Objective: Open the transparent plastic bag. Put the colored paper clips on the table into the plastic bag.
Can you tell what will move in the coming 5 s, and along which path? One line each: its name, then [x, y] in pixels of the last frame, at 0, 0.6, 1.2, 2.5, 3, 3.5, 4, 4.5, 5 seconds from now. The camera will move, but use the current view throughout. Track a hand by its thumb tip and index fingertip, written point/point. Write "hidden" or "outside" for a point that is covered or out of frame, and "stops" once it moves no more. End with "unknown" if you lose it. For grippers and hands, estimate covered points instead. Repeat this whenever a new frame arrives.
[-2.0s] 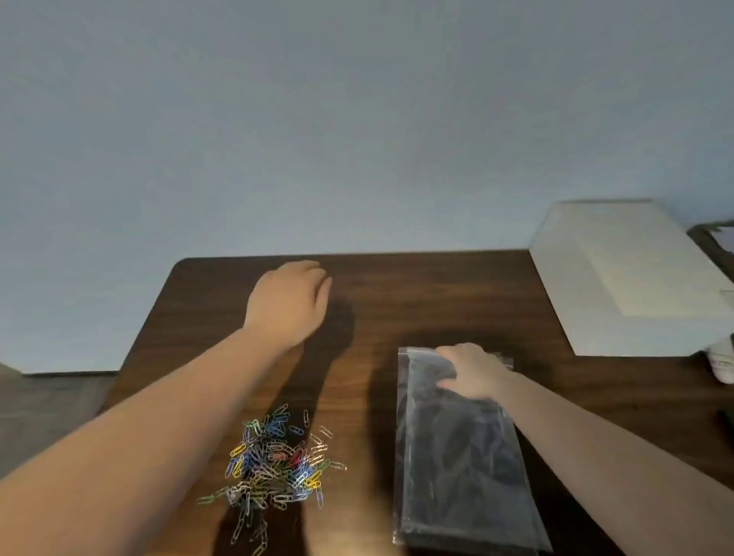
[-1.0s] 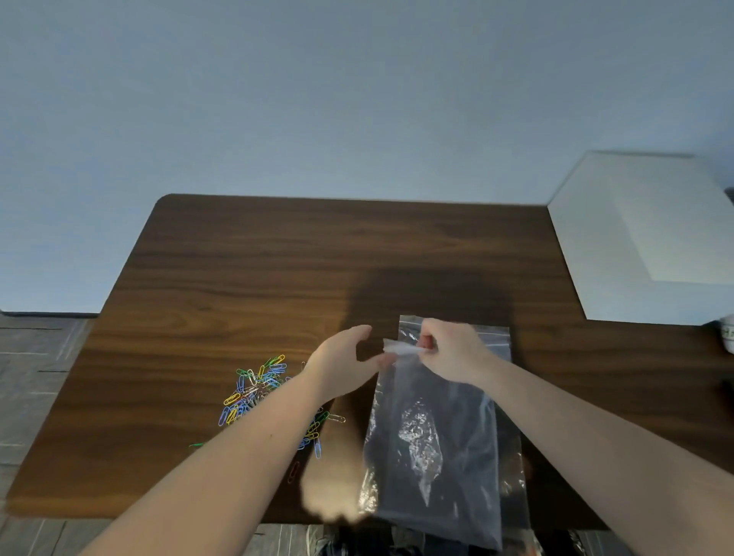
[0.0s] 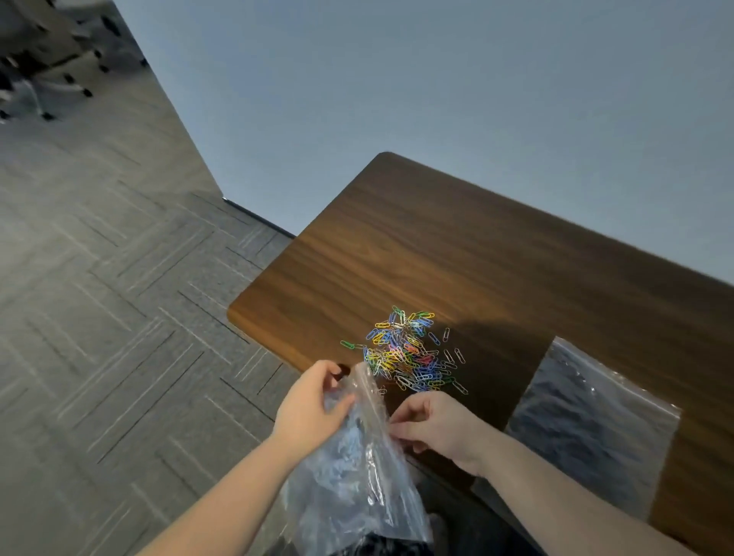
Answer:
transparent zip plastic bag: [353, 472] [344, 481] [336, 486] [328, 463] [326, 457] [343, 459] [354, 445] [350, 441] [343, 441]
pile of colored paper clips: [407, 350] [407, 350] [407, 350] [407, 350] [407, 350] [407, 350] [394, 344] [393, 352] [391, 354]
left hand: [352, 396]/[341, 382] [327, 443]/[335, 482] [324, 447]/[320, 474] [278, 467]/[303, 444] [289, 473]/[301, 454] [330, 465]/[322, 433] [346, 453]/[331, 417] [343, 447]/[333, 408] [336, 448]/[328, 406]
right hand: [387, 436]/[387, 432] [334, 467]/[348, 453] [330, 452]/[323, 453] [379, 432]/[366, 422] [374, 457]/[372, 450] [401, 366]/[401, 360] [382, 347]/[375, 358] [355, 354]/[350, 361] [341, 366]/[337, 386]

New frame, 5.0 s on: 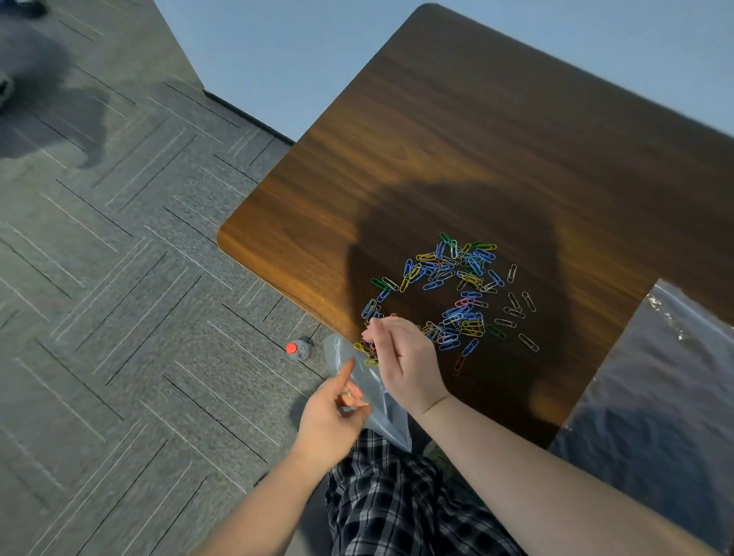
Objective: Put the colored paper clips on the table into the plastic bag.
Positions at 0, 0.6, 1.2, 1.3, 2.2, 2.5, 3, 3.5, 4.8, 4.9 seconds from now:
transparent zip plastic bag: [376, 399] [384, 399] [376, 394] [376, 394] [377, 410] [363, 398] [346, 378] [362, 387] [378, 392] [379, 393]
pile of colored paper clips: [442, 298] [437, 289] [437, 294] [432, 294] [441, 277] [442, 274] [445, 271] [450, 263] stops
left hand: [367, 407]/[355, 356] [370, 405]/[358, 355] [360, 401]/[354, 354] [358, 402]/[352, 355] [364, 398]/[353, 349] [361, 398]/[349, 346] [358, 396]/[361, 352] [342, 398]/[345, 353] stops
right hand: [382, 318]/[370, 337] [442, 296]/[411, 304] [463, 296]/[437, 298] [452, 296]/[427, 298] [390, 300]/[370, 329] [380, 313]/[362, 343] [363, 333]/[346, 359] [436, 276]/[419, 283] [438, 438]/[425, 396] [437, 434]/[415, 384]

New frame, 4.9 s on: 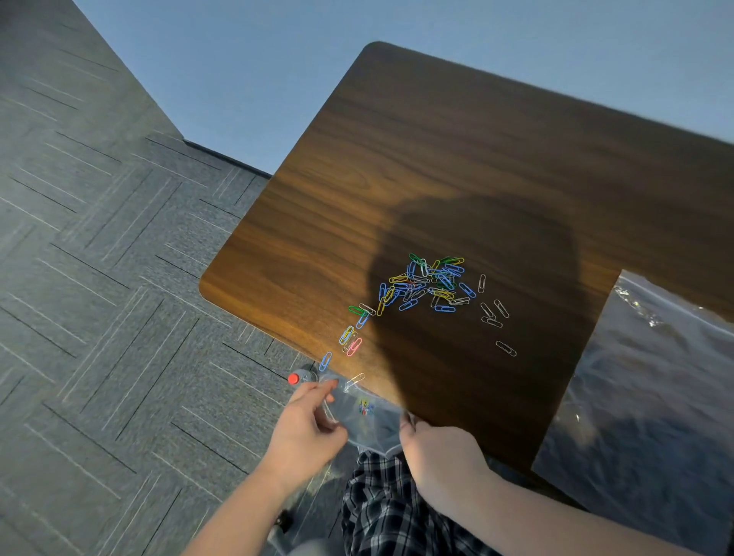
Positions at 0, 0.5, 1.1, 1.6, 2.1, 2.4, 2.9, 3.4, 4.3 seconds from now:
transparent zip plastic bag: [369, 417] [370, 427] [368, 418] [361, 422] [335, 387] [366, 418] [369, 418] [370, 417] [375, 422]
pile of colored paper clips: [427, 285] [435, 281] [430, 284] [429, 283] [430, 283] [429, 276] [405, 291] [359, 362] [358, 361]
left hand: [335, 426]/[341, 379] [334, 434]/[341, 388] [331, 422]/[338, 381] [330, 412]/[334, 371] [335, 418]/[332, 375] [334, 420]/[339, 377] [336, 414]/[341, 375] [338, 415]/[344, 376] [345, 416]/[349, 383]
right hand: [430, 451]/[405, 404] [390, 301]/[384, 297] [331, 305]/[331, 313] [320, 344]/[337, 371] [315, 402]/[337, 425] [423, 299]/[415, 292] [397, 255]/[396, 252] [350, 334]/[355, 342] [369, 331]/[361, 329]

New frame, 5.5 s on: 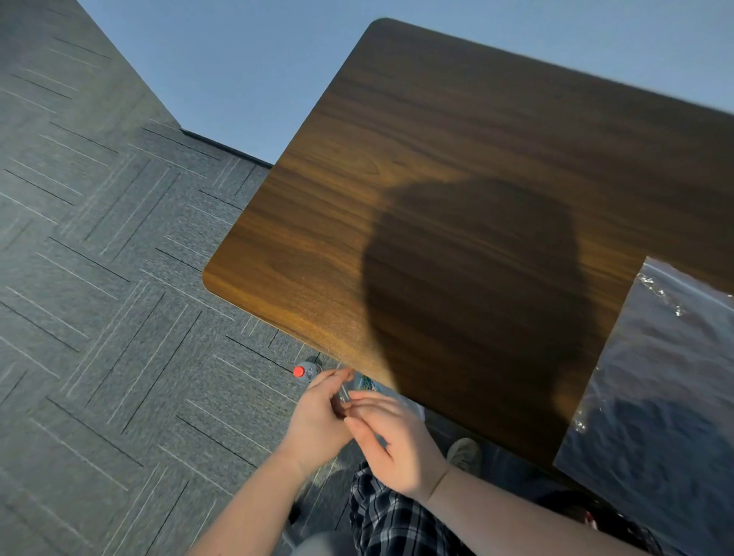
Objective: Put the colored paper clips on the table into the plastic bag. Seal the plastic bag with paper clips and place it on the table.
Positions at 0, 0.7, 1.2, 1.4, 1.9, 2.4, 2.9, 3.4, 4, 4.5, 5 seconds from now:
transparent zip plastic bag: [384, 392] [357, 421] [355, 344] [402, 305] [522, 167] [613, 162] [696, 156] outside outside outside [699, 137]
pile of colored paper clips: [365, 384] [367, 402] [369, 425] [390, 450] [519, 258] [526, 244] [577, 244] [600, 247] [599, 245] [597, 244] [569, 232]
left hand: [358, 410]/[355, 370] [348, 408]/[340, 360] [343, 224]/[347, 244] [360, 100]/[365, 92] [487, 112]/[430, 88] [598, 38]/[576, 58] outside/[702, 41] outside outside outside outside
right hand: [351, 411]/[342, 411] [360, 402]/[384, 423] [416, 292]/[412, 307] [489, 197]/[470, 219] [620, 196]/[644, 228] [713, 156]/[728, 183] outside outside outside outside outside

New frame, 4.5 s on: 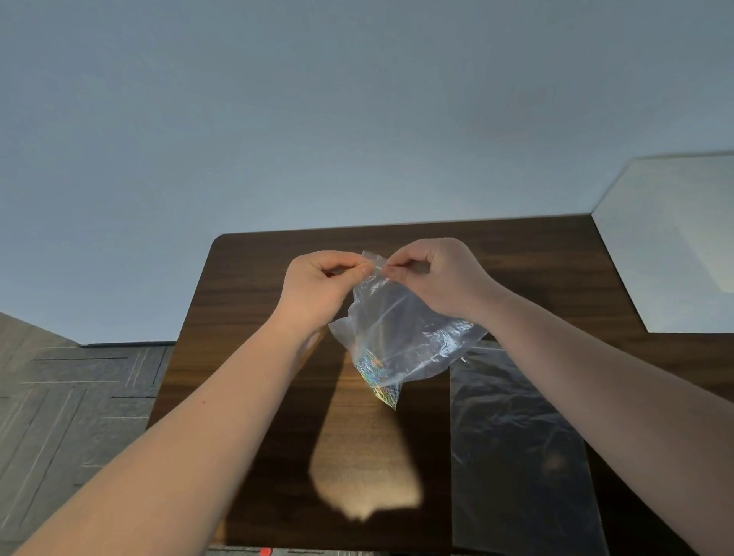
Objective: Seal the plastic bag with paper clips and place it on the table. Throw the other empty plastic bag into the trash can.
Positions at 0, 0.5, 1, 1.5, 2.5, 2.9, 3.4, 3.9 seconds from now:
transparent zip plastic bag: [401, 330] [378, 319] [364, 305] [358, 294] [322, 329] stops
transparent zip plastic bag: [520, 449] [520, 449] [520, 449] [520, 449] [520, 449] [516, 441] [523, 363] outside
pile of colored paper clips: [378, 381] [368, 372] [367, 358] [361, 357] [320, 379] [320, 379] [320, 379] hidden
left hand: [371, 265]/[374, 257] [326, 258]/[325, 253] [293, 254]/[292, 253] [330, 320]/[317, 288] [277, 325]/[235, 319] [317, 303]/[317, 307] [412, 313]/[410, 318] [729, 490]/[717, 487]
right hand: [385, 267]/[379, 265] [439, 285]/[431, 284] [461, 282]/[477, 298] [400, 323]/[419, 304] [416, 319]/[416, 317] [479, 422]/[491, 363] [556, 338]/[556, 318] outside

